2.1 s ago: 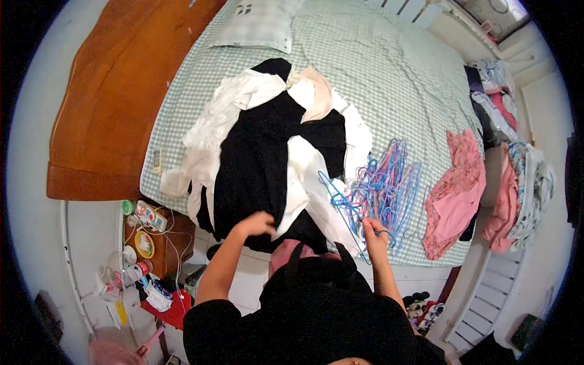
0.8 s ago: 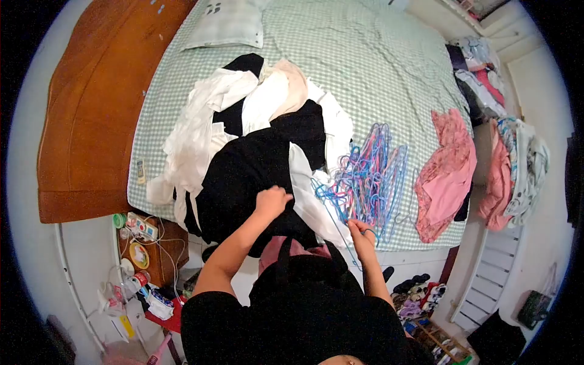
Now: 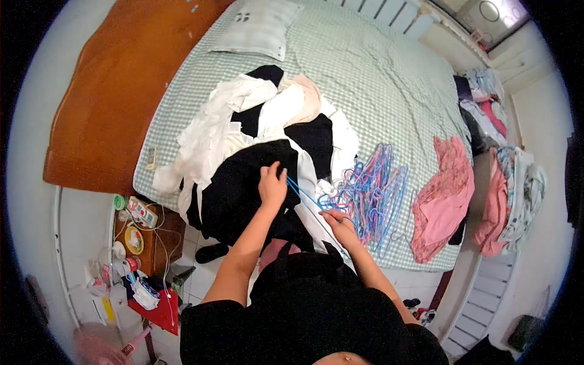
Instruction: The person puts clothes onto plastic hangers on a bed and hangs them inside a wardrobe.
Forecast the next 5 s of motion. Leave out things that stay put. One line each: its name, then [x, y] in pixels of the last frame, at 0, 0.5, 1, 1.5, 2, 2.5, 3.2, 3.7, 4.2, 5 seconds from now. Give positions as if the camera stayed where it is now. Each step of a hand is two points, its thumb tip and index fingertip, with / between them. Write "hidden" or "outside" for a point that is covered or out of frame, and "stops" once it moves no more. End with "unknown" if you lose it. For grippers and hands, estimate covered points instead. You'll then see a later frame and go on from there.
long black garment: [245, 187] [277, 146] [296, 155] [333, 174] [351, 186] [465, 187] [482, 169] [448, 202] [444, 196] [444, 196]
bright blue plastic hanger: [315, 208] [327, 203] [361, 155] [406, 132] [472, 192] [478, 196] [481, 198] [414, 230] stops
periwinkle plastic hanger: [395, 201] [395, 201] [395, 201] [395, 201] [395, 201] [395, 201] [395, 201] [395, 201] [394, 212] [413, 197]
left hand: [285, 172]/[278, 164] [273, 200]/[258, 173] [294, 216]/[282, 202] [299, 205]/[280, 181] [291, 172]/[286, 164] [350, 186]/[352, 177] [380, 212]/[379, 206] [373, 232]/[372, 226] [372, 234]/[372, 228] [345, 224]/[343, 218]
right hand: [326, 214]/[323, 215] [355, 174]/[345, 176] [397, 109]/[388, 102] [422, 154]/[401, 148] [488, 215]/[472, 210] [564, 174]/[564, 172] [480, 200]/[481, 196] [413, 237]/[418, 231] [381, 233]/[385, 228] [412, 219]/[410, 218]

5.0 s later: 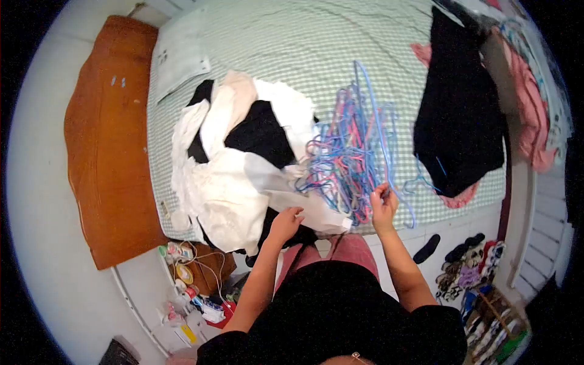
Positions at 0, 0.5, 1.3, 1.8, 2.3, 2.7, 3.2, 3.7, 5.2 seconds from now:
cream embroidered blouse: [235, 196] [228, 200] [225, 199] [236, 212] [245, 210] [235, 216] [189, 234] [161, 215] [165, 177]
periwinkle plastic hanger: [381, 151] [300, 198] [250, 216] [251, 221] [253, 226] [218, 235] [215, 244] [184, 265] [191, 146]
left hand: [302, 218]/[300, 210] [235, 199]/[220, 186] [221, 211]/[218, 206] [240, 237]/[241, 235] [208, 194]/[199, 195] [195, 216]/[197, 214] [193, 270]/[188, 264] [175, 260]/[171, 260] [228, 263]/[229, 260]
right hand: [377, 190]/[375, 188] [314, 218]/[313, 218] [262, 231]/[265, 230] [263, 232]/[267, 232] [264, 239]/[269, 234] [224, 244]/[228, 240] [192, 242]/[193, 244] [138, 279]/[146, 282] [79, 178]/[85, 187]

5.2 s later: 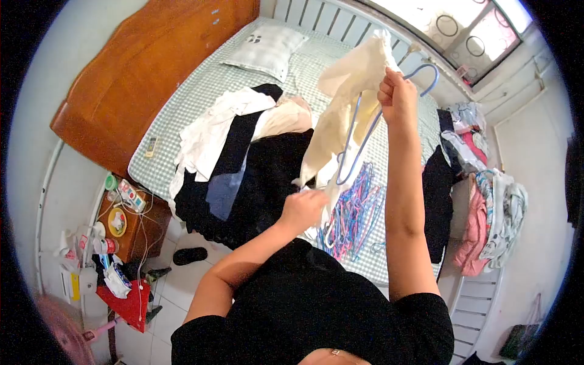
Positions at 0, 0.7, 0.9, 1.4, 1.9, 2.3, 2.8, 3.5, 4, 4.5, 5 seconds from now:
long black garment: [436, 196] [436, 196] [436, 196] [436, 196] [436, 196] [436, 196] [436, 196] [436, 196] [436, 196] [437, 222] [432, 217]
cream embroidered blouse: [342, 114] [342, 99] [344, 105] [349, 134] [343, 127] [382, 133] [393, 126] [386, 142] [390, 183] [411, 204] [371, 202]
periwinkle plastic hanger: [374, 119] [379, 150] [377, 138] [374, 136] [368, 131] [432, 101] [477, 92] [373, 109] [396, 179] [407, 212] [363, 239]
pink lace top: [403, 265] [403, 265] [403, 265] [403, 265] [403, 265] [403, 265] [403, 265] [403, 265] [403, 265] [420, 268] [415, 267]
left hand: [322, 201]/[324, 199] [332, 150]/[320, 150] [331, 167]/[323, 172] [339, 190]/[327, 198] [349, 196]/[337, 202] [300, 92]/[277, 53] [280, 53]/[268, 59] [384, 116]/[379, 92] [400, 149]/[402, 146] [410, 203]/[412, 190] [383, 239]/[369, 206]
right hand: [387, 68]/[394, 79] [401, 88]/[406, 102] [404, 82]/[409, 96] [395, 82]/[391, 90] [365, 107]/[364, 110] [410, 102]/[404, 99] [468, 85]/[467, 95] [363, 122]/[362, 102] [375, 222]/[378, 216] [392, 251]/[391, 250] [389, 251]/[389, 251]

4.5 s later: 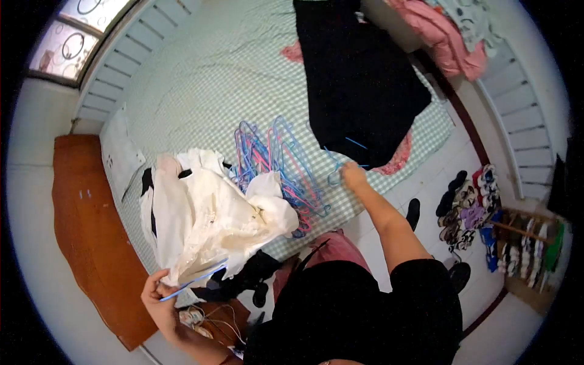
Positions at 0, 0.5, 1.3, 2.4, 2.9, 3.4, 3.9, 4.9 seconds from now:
long black garment: [360, 87] [341, 84] outside outside outside outside outside outside
bright blue plastic hanger: [345, 157] [345, 158] outside outside outside outside outside outside
cream embroidered blouse: [219, 224] [196, 257] outside outside outside outside outside outside
periwinkle plastic hanger: [192, 283] [176, 345] outside outside outside outside outside outside
pink lace top: [399, 157] [396, 157] [254, 358] outside outside outside outside outside
left hand: [174, 289]/[165, 273] [158, 363]/[142, 357] outside outside outside outside outside outside
right hand: [345, 176]/[344, 174] [346, 173]/[348, 170] outside outside outside outside outside outside

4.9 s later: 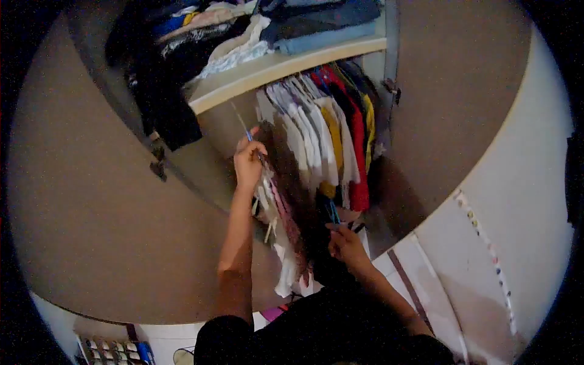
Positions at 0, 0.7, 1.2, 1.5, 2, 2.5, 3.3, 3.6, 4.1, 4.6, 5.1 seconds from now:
long black garment: [324, 246] [347, 212] [327, 188] [321, 184] [330, 188] [319, 185] [288, 205] [259, 206] [263, 160] [280, 162] [308, 150]
bright blue plastic hanger: [333, 217] [334, 184] [329, 178] [329, 177] [333, 164] [332, 186] [251, 228] [222, 220] [240, 106] hidden hidden
cream embroidered blouse: [278, 233] [291, 156] [264, 148] [268, 164] [279, 162] [275, 138] [274, 121] [278, 124] [286, 114] stops
pink lace top: [287, 219] [314, 138] [290, 159] [284, 162] [291, 157] [283, 132] [283, 118] [295, 109] stops
left hand: [255, 154]/[261, 151] [252, 75]/[251, 71] [255, 73]/[253, 69] [258, 72]/[255, 67] [269, 87]/[265, 80] [324, 196]/[323, 190] [252, 236]/[257, 237] [228, 228]/[235, 227] [241, 110]/[246, 111] [254, 102]/[254, 101] [302, 77]/[302, 75]
right hand: [332, 233]/[326, 227] [333, 198]/[330, 194] [327, 187]/[325, 186] [327, 185]/[325, 185] [329, 179]/[328, 175] [332, 190]/[329, 185] [288, 166]/[285, 154] [302, 143]/[306, 132] [313, 171]/[313, 158] [316, 196]/[315, 189] [329, 200]/[328, 200]

